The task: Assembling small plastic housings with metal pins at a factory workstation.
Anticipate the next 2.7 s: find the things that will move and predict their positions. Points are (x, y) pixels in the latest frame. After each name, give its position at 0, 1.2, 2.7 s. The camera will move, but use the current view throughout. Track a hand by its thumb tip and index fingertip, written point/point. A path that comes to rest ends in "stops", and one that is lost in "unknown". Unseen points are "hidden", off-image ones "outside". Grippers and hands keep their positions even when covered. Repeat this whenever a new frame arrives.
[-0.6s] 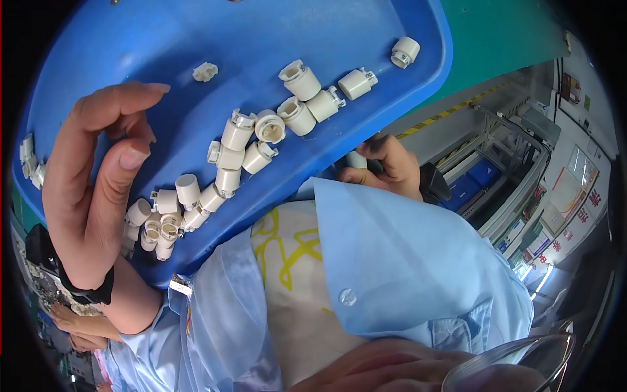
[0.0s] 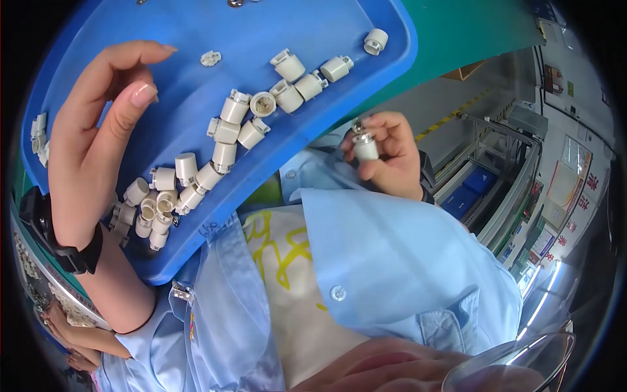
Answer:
white plastic housing with metal fitting: (364, 146) (365, 146) (343, 149)
right hand: (366, 168)/(363, 123) (375, 173)/(361, 117) (326, 171)/(344, 141)

